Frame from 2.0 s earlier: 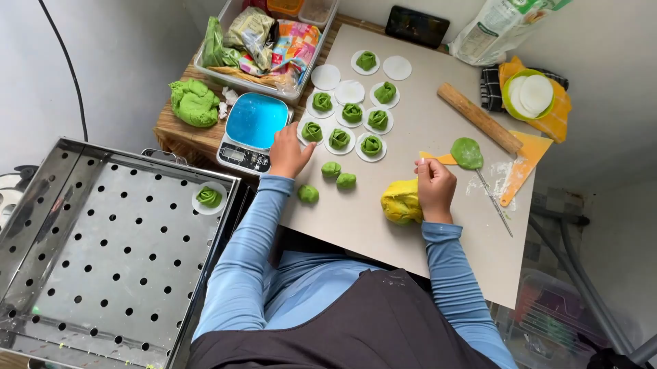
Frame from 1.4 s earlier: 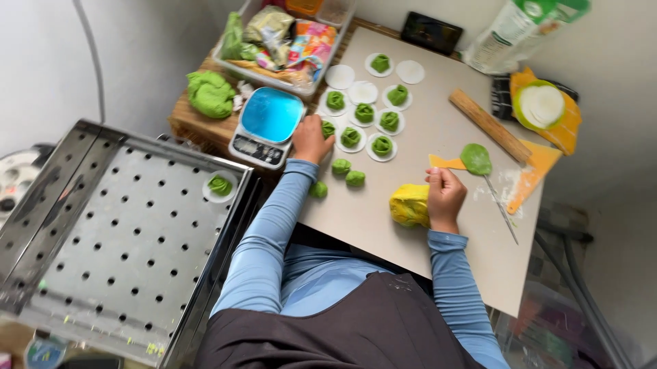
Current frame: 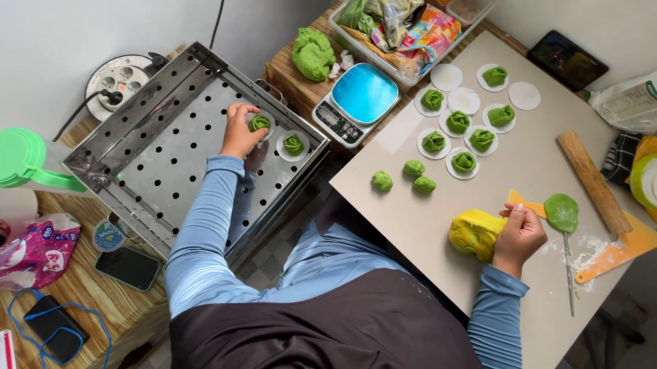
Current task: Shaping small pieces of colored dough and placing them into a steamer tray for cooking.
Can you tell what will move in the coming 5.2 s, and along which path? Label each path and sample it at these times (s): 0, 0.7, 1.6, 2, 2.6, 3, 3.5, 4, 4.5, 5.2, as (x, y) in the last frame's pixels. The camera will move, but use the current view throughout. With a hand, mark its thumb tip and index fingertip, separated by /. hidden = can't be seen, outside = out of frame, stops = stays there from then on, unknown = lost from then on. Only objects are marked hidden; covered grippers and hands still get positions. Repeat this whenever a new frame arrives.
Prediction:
green dough rose on paper liner: (433, 142) (433, 142) (411, 134) (237, 88) (229, 102) stops
green dough rose on paper liner: (463, 162) (463, 162) (463, 162) (463, 162) (463, 162) (463, 162) (467, 164) (439, 146) (196, 63) (203, 83)
left hand: (265, 131)/(257, 114) (387, 157)/(394, 129) (407, 144)/(405, 128) (241, 99)/(226, 90) (239, 106)/(217, 98) (408, 157)/(411, 125) (465, 177)/(460, 156) (435, 160)/(437, 136) (204, 75)/(185, 66) (212, 91)/(193, 84)
right hand: (523, 206)/(507, 206) (528, 208)/(511, 208) (528, 215)/(511, 214) (523, 212)/(507, 210) (524, 211)/(508, 210) (525, 214)/(507, 215) (532, 221)/(513, 221) (533, 221)/(513, 221) (525, 218)/(510, 215) (522, 209)/(506, 208)

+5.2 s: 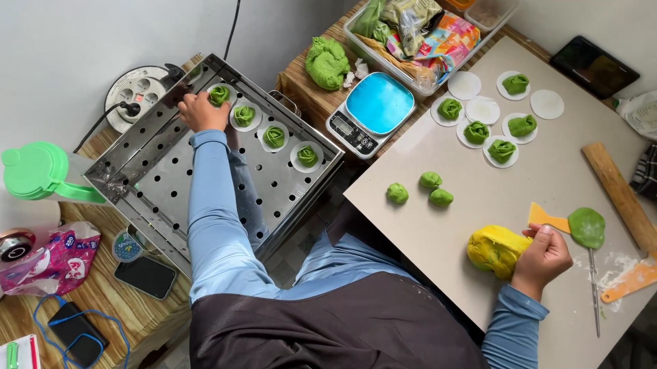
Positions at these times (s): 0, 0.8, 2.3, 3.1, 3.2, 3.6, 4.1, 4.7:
green dough rose on paper liner: (501, 151) (501, 151) (498, 177) (362, 153) (302, 143) (207, 132) (199, 121) (198, 128)
left hand: (227, 103)/(209, 97) (437, 167)/(440, 151) (497, 192)/(500, 171) (368, 164)/(358, 143) (313, 153)/(296, 137) (212, 133)/(197, 136) (204, 118)/(186, 126) (369, 125)/(385, 105)
right hand: (549, 230)/(532, 227) (558, 236)/(538, 235) (563, 242)/(543, 239) (556, 243)/(536, 242) (554, 241)/(534, 240) (551, 242)/(531, 238) (546, 237)/(529, 231) (557, 241)/(537, 239)

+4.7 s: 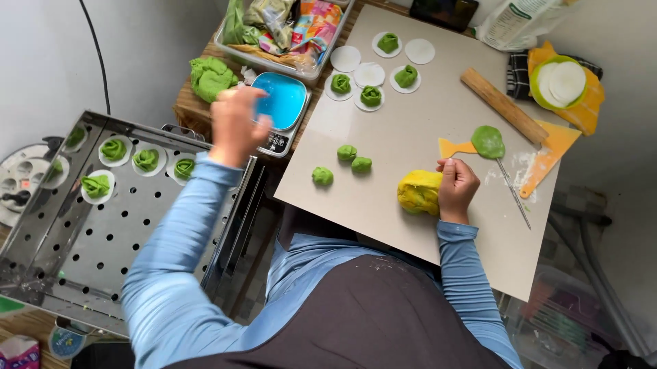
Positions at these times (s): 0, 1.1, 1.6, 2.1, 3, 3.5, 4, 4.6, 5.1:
green dough rose on paper liner: (371, 96) (377, 106) (379, 109) (362, 123) (126, 194) (127, 187) (126, 192) stops
left hand: (259, 120)/(264, 96) (379, 118)/(370, 102) (382, 119)/(375, 104) (362, 133)/(359, 116) (134, 193)/(116, 193) (135, 184)/(118, 177) (210, 131)/(193, 120) (353, 100)/(339, 76) (346, 97)/(333, 80)

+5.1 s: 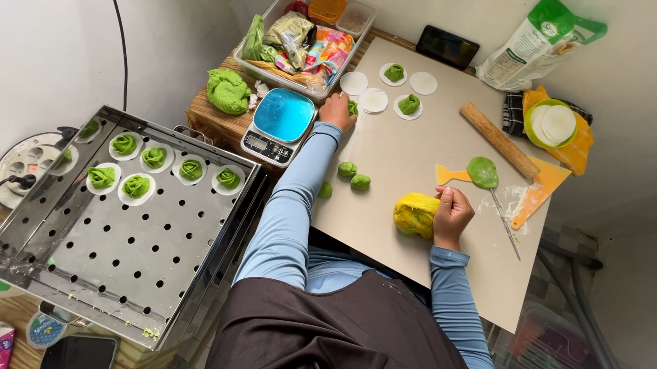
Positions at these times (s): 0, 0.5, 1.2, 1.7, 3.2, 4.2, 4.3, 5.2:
green dough rose on paper liner: (351, 108) (276, 132) (165, 198) (160, 201) stops
round white paper liners: (353, 83) (353, 83) (353, 83) (353, 83) (374, 83) (435, 81) (434, 85) (453, 133)
left hand: (356, 117)/(345, 101) (280, 140)/(272, 125) (178, 200)/(149, 188) (357, 120)/(341, 114) (366, 91)/(362, 75) (426, 75)/(425, 68) (425, 77)/(423, 73) (442, 137)/(443, 129)
right hand: (451, 188)/(437, 189) (446, 188)/(433, 190) (444, 188)/(431, 190) (451, 187)/(437, 190) (455, 180)/(442, 181) (460, 175)/(445, 178) (461, 175)/(445, 178) (454, 174)/(462, 166)

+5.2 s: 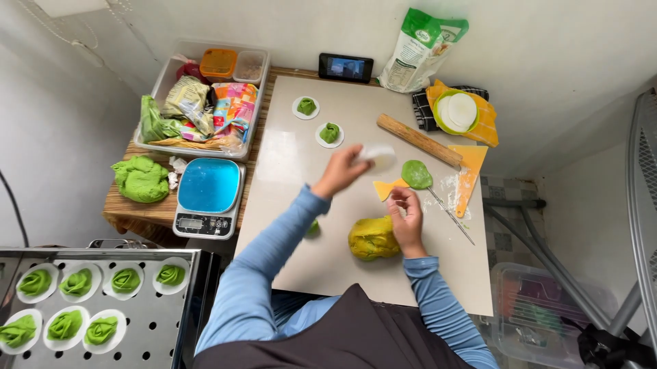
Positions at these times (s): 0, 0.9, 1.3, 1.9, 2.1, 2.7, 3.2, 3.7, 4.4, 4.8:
green dough rose on paper liner: (330, 133) (330, 133) (330, 133) (330, 133) (330, 133) (293, 137) (283, 128) stops
green dough rose on paper liner: (306, 106) (306, 106) (306, 106) (306, 106) (306, 106) (306, 106) (303, 107) (284, 103) stops
round white paper liners: (377, 158) (446, 147) (457, 111) (445, 108) stops
small green dough ball: (313, 229) (313, 229) (313, 229) (313, 229) (313, 229) (313, 229) (313, 229) (313, 229) (301, 228) (307, 212)
left hand: (368, 165)/(367, 156) (331, 234)/(321, 214) (282, 251)/(265, 238) (280, 249)/(263, 236) (280, 250)/(264, 237) (282, 252)/(264, 239) (273, 251)/(258, 238) (274, 247)/(258, 237) (275, 245)/(265, 232) (280, 248)/(269, 232)
right hand: (390, 199)/(395, 188) (450, 147)/(462, 144) (462, 109)/(475, 106) (455, 108)/(474, 99) (416, 106)/(431, 90) (290, 141)/(285, 119) (299, 112)/(308, 89) (282, 104)/(298, 81) (294, 238)/(281, 208) (298, 216)/(291, 204)

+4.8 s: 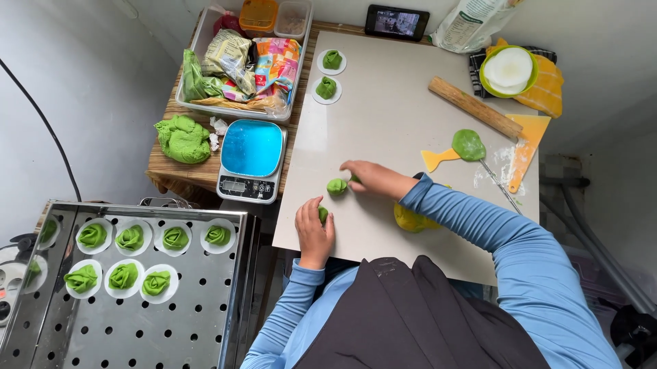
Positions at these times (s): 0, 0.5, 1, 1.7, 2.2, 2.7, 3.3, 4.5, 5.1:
small green dough ball: (321, 214) (320, 216) (327, 219) (334, 220) (437, 248) (514, 223) stops
small green dough ball: (337, 187) (335, 190) (431, 257) (487, 225) stops
small green dough ball: (355, 178) (393, 214) (445, 262) (513, 246) (519, 246) stops
large yellow dough lump: (413, 218) (413, 218) (413, 218) (413, 218) (413, 218) (443, 205) (432, 203) (396, 236) (404, 227)
left hand: (330, 214)/(321, 197) (326, 218)/(318, 201) (331, 218)/(327, 205) (340, 220)/(333, 207) (431, 258)/(425, 221) (465, 229)/(459, 187) (447, 213)/(442, 197) (386, 236)/(394, 200) (420, 244)/(412, 239)
right hand: (350, 183)/(341, 169) (341, 199)/(332, 184) (427, 267)/(419, 250) (488, 244)/(523, 222) (418, 258)/(421, 241) (504, 223)/(503, 215) (444, 210)/(452, 183) (410, 270)/(421, 254) (442, 236)/(428, 235)

